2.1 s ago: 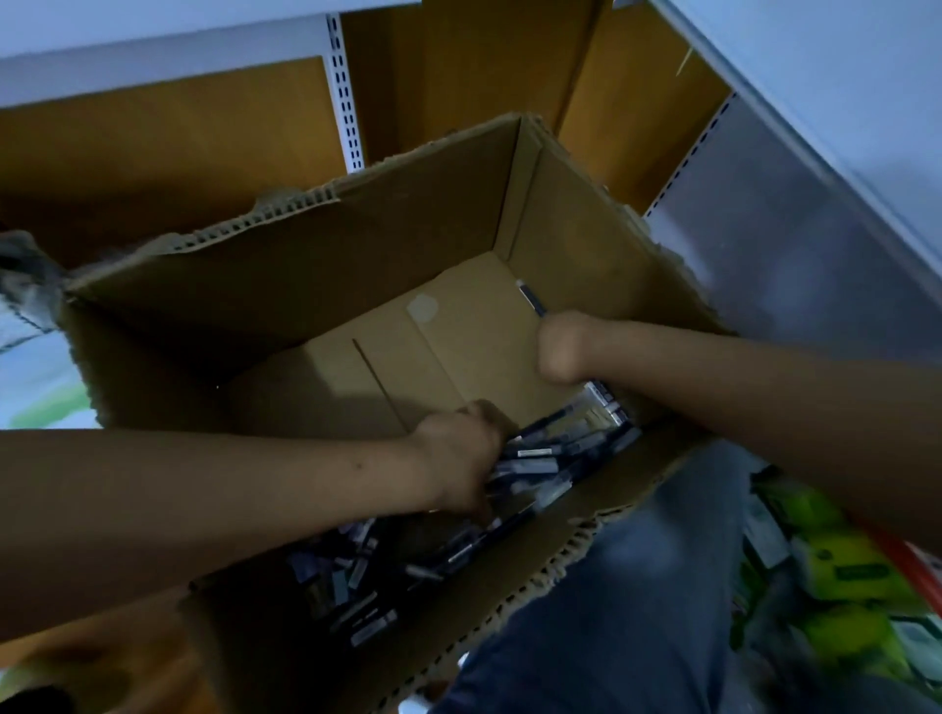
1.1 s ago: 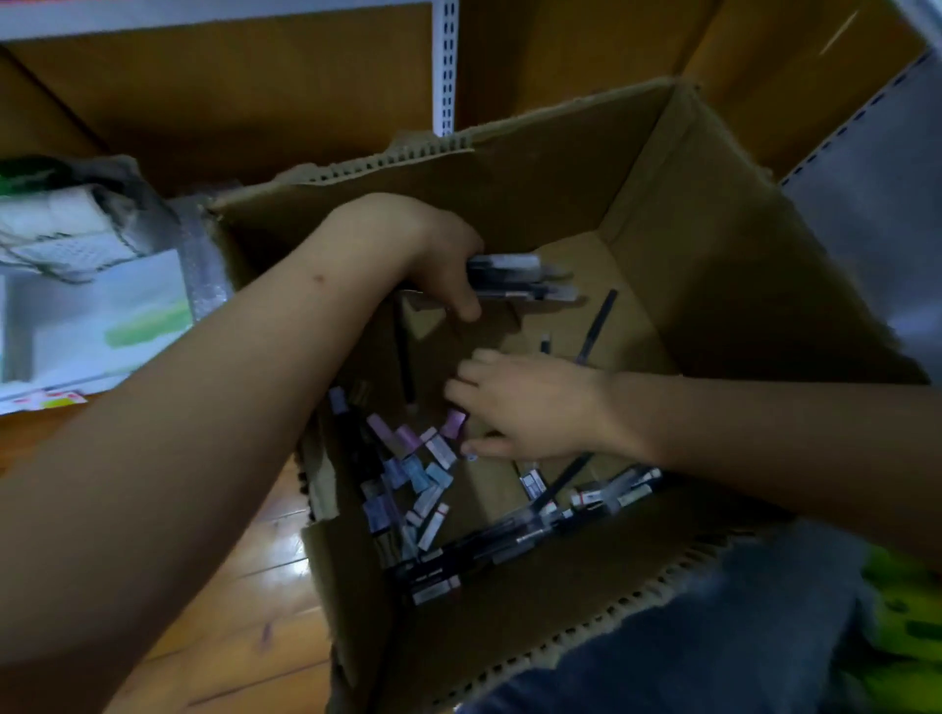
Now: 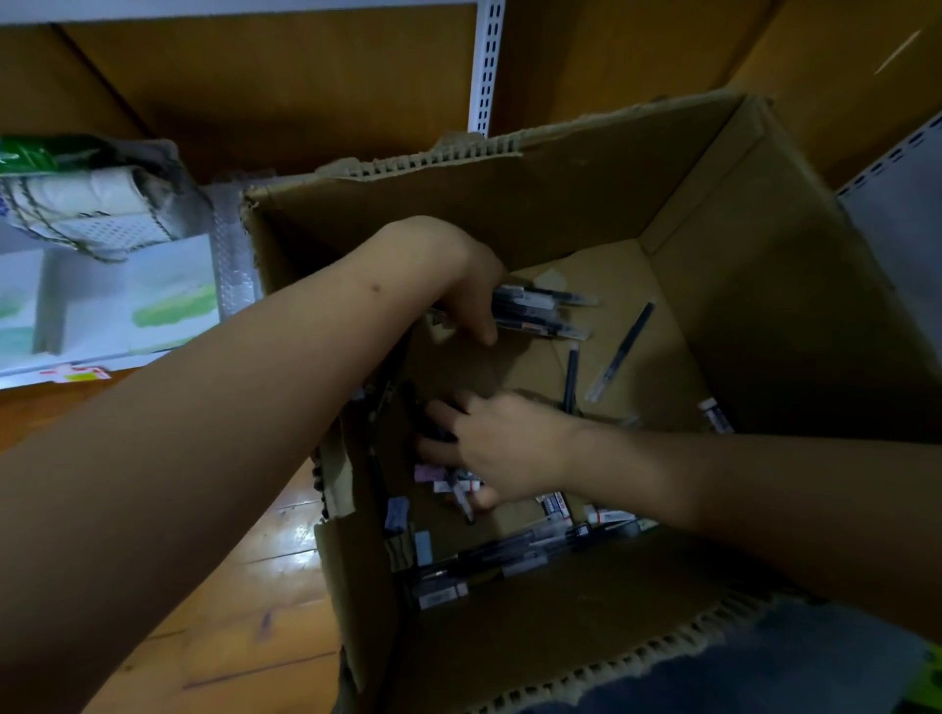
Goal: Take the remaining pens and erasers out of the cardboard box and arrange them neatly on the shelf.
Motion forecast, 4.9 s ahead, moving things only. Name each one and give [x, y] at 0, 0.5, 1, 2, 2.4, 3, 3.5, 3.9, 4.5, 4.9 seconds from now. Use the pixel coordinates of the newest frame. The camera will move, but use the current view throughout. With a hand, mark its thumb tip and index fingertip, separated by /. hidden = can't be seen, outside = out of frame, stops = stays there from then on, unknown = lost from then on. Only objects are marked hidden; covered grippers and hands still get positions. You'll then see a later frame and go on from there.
bunch of black pens: [515, 311] [514, 314] [567, 281] outside outside outside outside outside outside hidden
handful of pastel erasers and sharpeners: [453, 476] [471, 423] [755, 339] hidden hidden hidden hidden hidden hidden hidden
left hand: [492, 335]/[491, 298] [493, 347]/[493, 311] [589, 331]/[577, 321] unknown
right hand: [463, 488]/[411, 429] [481, 428]/[450, 374] [767, 253]/[717, 326] unknown

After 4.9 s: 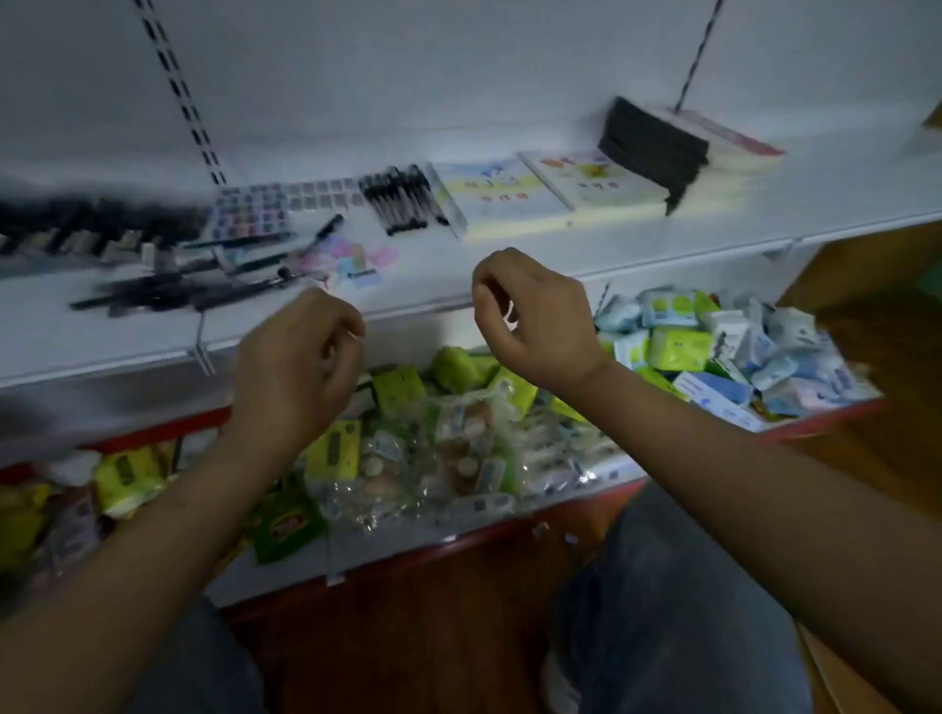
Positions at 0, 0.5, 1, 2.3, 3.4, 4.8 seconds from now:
white eraser with printed sleeve: [540, 529] [540, 529] hidden [436, 365] hidden hidden
lavender sharpener: [571, 539] [571, 539] [572, 540] [564, 329] hidden [393, 216]
left hand: [344, 326]/[357, 330] [523, 579]/[523, 565] [552, 548]/[545, 523] [448, 397]/[450, 344] [324, 206]/[319, 206] [345, 245]/[361, 227]
right hand: [482, 279]/[481, 292] [603, 533]/[607, 534] [575, 557]/[575, 535] [549, 337]/[563, 309] [390, 243]/[378, 230] [391, 225]/[387, 207]

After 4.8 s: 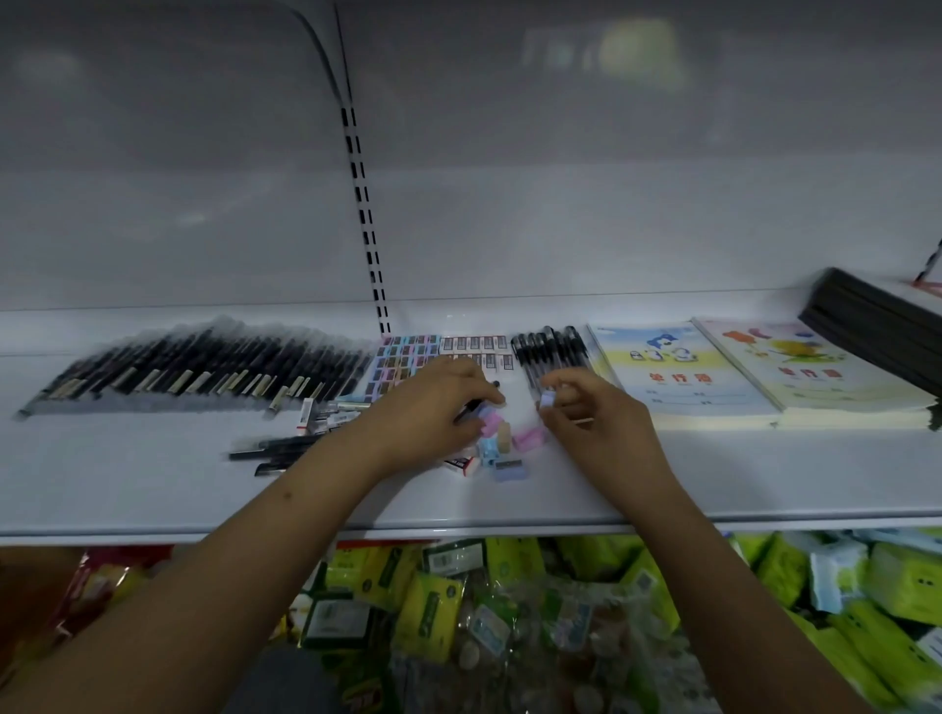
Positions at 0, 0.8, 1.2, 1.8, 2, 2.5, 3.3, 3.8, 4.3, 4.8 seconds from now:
lavender sharpener: [546, 397] [547, 411] [562, 432] hidden hidden hidden [560, 437] stops
clear gel pen with black cap: hidden hidden [470, 404] [395, 359] [280, 351] [240, 390] [236, 400] [221, 441] [40, 335] [169, 352]
clear gel pen with black cap: [272, 455] [272, 455] [272, 455] [272, 455] [272, 455] [272, 455] [272, 455] [270, 486] [126, 447] [172, 384]
left hand: [487, 417]/[506, 396] [498, 403]/[508, 380] [475, 405]/[475, 382] [366, 392]/[362, 395] [273, 408]/[273, 410] [246, 433]/[245, 430] [250, 464]/[239, 455] [245, 491]/[245, 485] [89, 345]/[131, 361] [193, 383]/[208, 387]
right hand: [542, 403]/[540, 383] [543, 415]/[541, 402] [552, 431]/[564, 426] [540, 408]/[531, 392] [443, 421]/[432, 410] [397, 393]/[391, 389] [350, 448]/[354, 449] [361, 446]/[369, 454] [386, 439]/[390, 451] [408, 424]/[396, 429]

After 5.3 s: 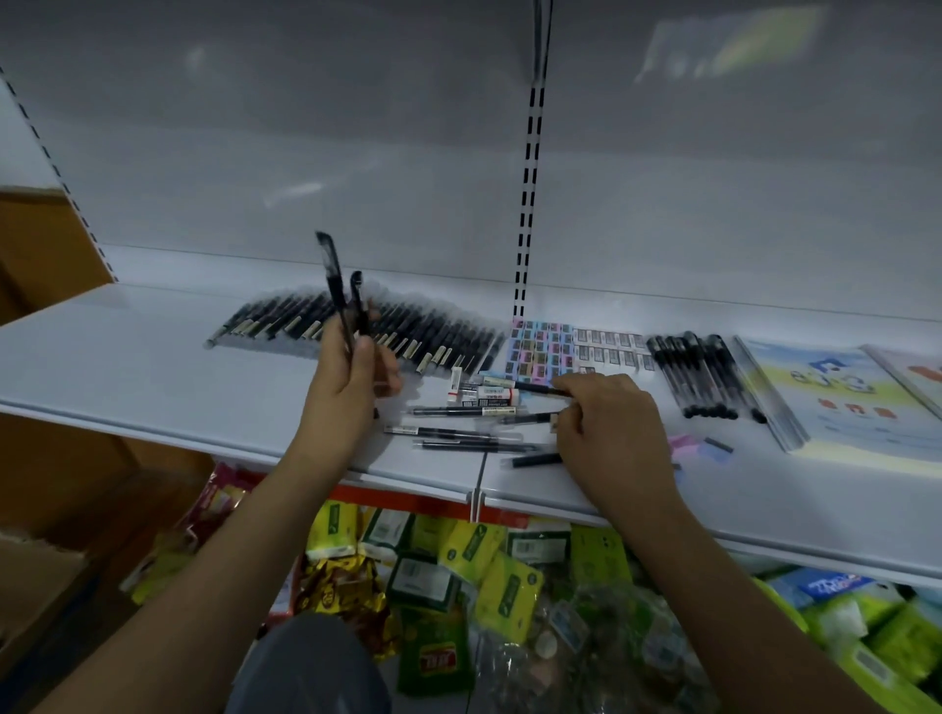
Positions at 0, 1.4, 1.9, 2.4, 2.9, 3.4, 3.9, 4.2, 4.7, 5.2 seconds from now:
clear gel pen with black cap: [337, 291] [733, 332] hidden hidden hidden hidden [651, 351] stops
clear gel pen with black cap: [361, 312] [727, 342] hidden hidden hidden hidden hidden hidden hidden hidden
white eraser with printed sleeve: [496, 395] hidden hidden [497, 403] [464, 381] [467, 375] [398, 373] hidden hidden hidden
light blue sharpener: hidden [628, 405] [628, 405] [614, 388] [623, 387] hidden hidden hidden hidden hidden
light blue sharpener: hidden hidden hidden hidden [491, 378] [491, 378] [488, 379] [483, 395] [566, 361] [567, 384]
left hand: [363, 331]/[377, 314] [551, 392]/[552, 367] [535, 417]/[538, 411] [507, 404]/[511, 387] [476, 379]/[477, 372] [473, 371]/[474, 374] [400, 365]/[406, 359] [394, 373]/[399, 363] [485, 364]/[485, 351] [477, 335]/[480, 342]
right hand: [573, 406]/[555, 386] [735, 311]/[743, 329] [636, 373]/[631, 366] [621, 389]/[608, 381] [636, 386]/[629, 375] [594, 382]/[587, 401] [498, 387]/[496, 377] [480, 393]/[487, 390] [572, 360]/[563, 351] [569, 383]/[576, 376]

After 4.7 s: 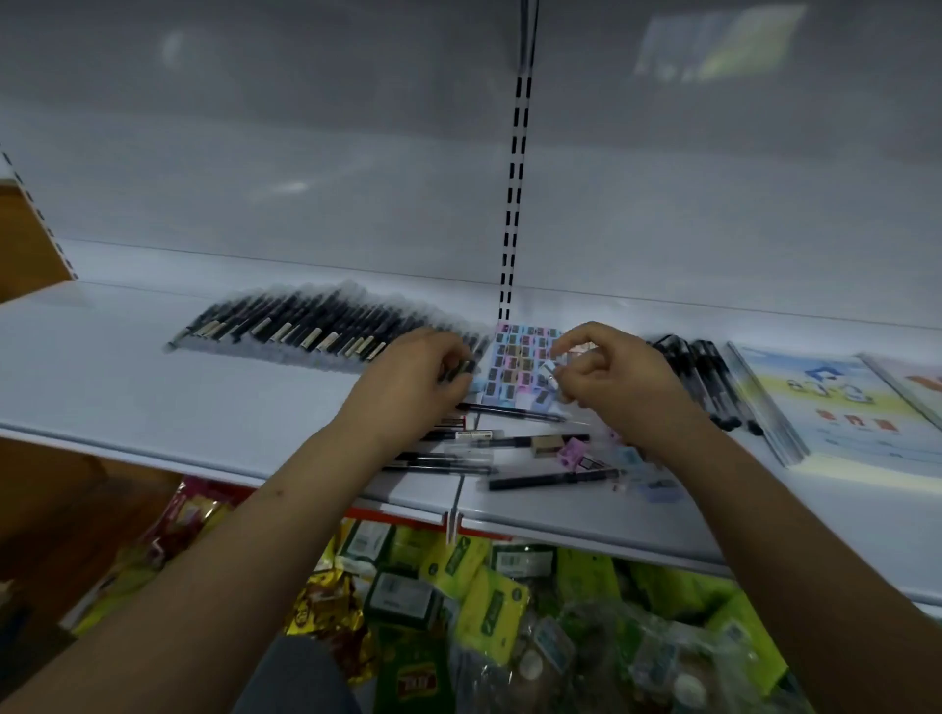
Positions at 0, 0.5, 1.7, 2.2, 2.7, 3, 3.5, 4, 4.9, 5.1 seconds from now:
light blue sharpener: [553, 368] [554, 392] [571, 384] [565, 406] [549, 404] [540, 403] [540, 403] [540, 403] hidden hidden
left hand: [466, 371]/[467, 356] [459, 340]/[462, 347] [549, 367]/[542, 364] [571, 407]/[572, 391] [566, 412]/[579, 403] [500, 386]/[515, 376] [506, 400]/[505, 383] [536, 399]/[539, 390] [621, 487]/[612, 450] [594, 490]/[592, 473]
right hand: [560, 368]/[550, 358] [556, 392]/[564, 384] [580, 375]/[586, 368] [585, 394]/[591, 395] [596, 396]/[594, 401] [583, 400]/[579, 403] [569, 398]/[559, 393] [572, 390]/[557, 397] [659, 448]/[650, 428] [652, 493]/[646, 463]

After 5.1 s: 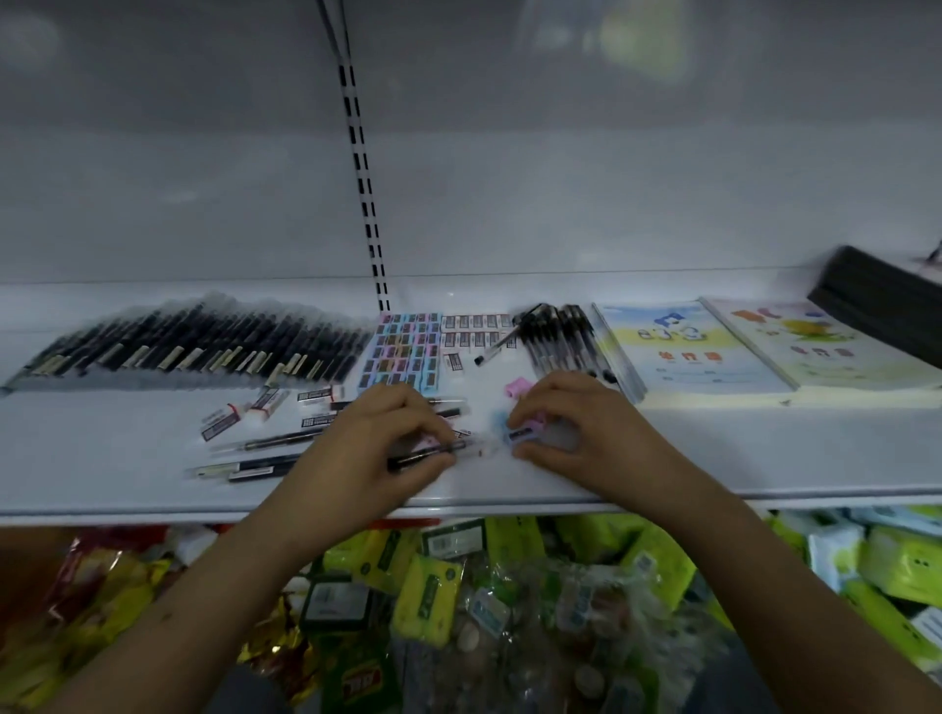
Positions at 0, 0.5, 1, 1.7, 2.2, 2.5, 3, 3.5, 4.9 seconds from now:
bunch of black pens: [272, 458] [272, 458] [272, 458] [272, 458] [272, 458] [272, 458] [272, 458] [294, 464] [199, 379]
pink sharpener: [442, 428] [441, 422] [435, 432] [395, 382] [380, 392] [356, 386] [117, 457] [104, 464] hidden
black pen with barcode label: hidden hidden hidden [422, 416] [422, 416] [422, 416] [422, 416] [422, 416] [496, 358]
left hand: [453, 459]/[456, 444] [429, 463]/[455, 443] [432, 436]/[452, 410] [398, 397]/[404, 355] [391, 392]/[394, 385] [364, 387]/[371, 377] [155, 452]/[149, 445] [285, 480]/[293, 445] [221, 398]/[197, 426]
right hand: [513, 452]/[508, 425] [528, 438]/[519, 420] [520, 439]/[514, 416] [540, 424]/[520, 412] [533, 432]/[525, 422] [519, 423]/[520, 405] [388, 466]/[396, 468] [387, 458]/[385, 456] [441, 224]/[404, 300]

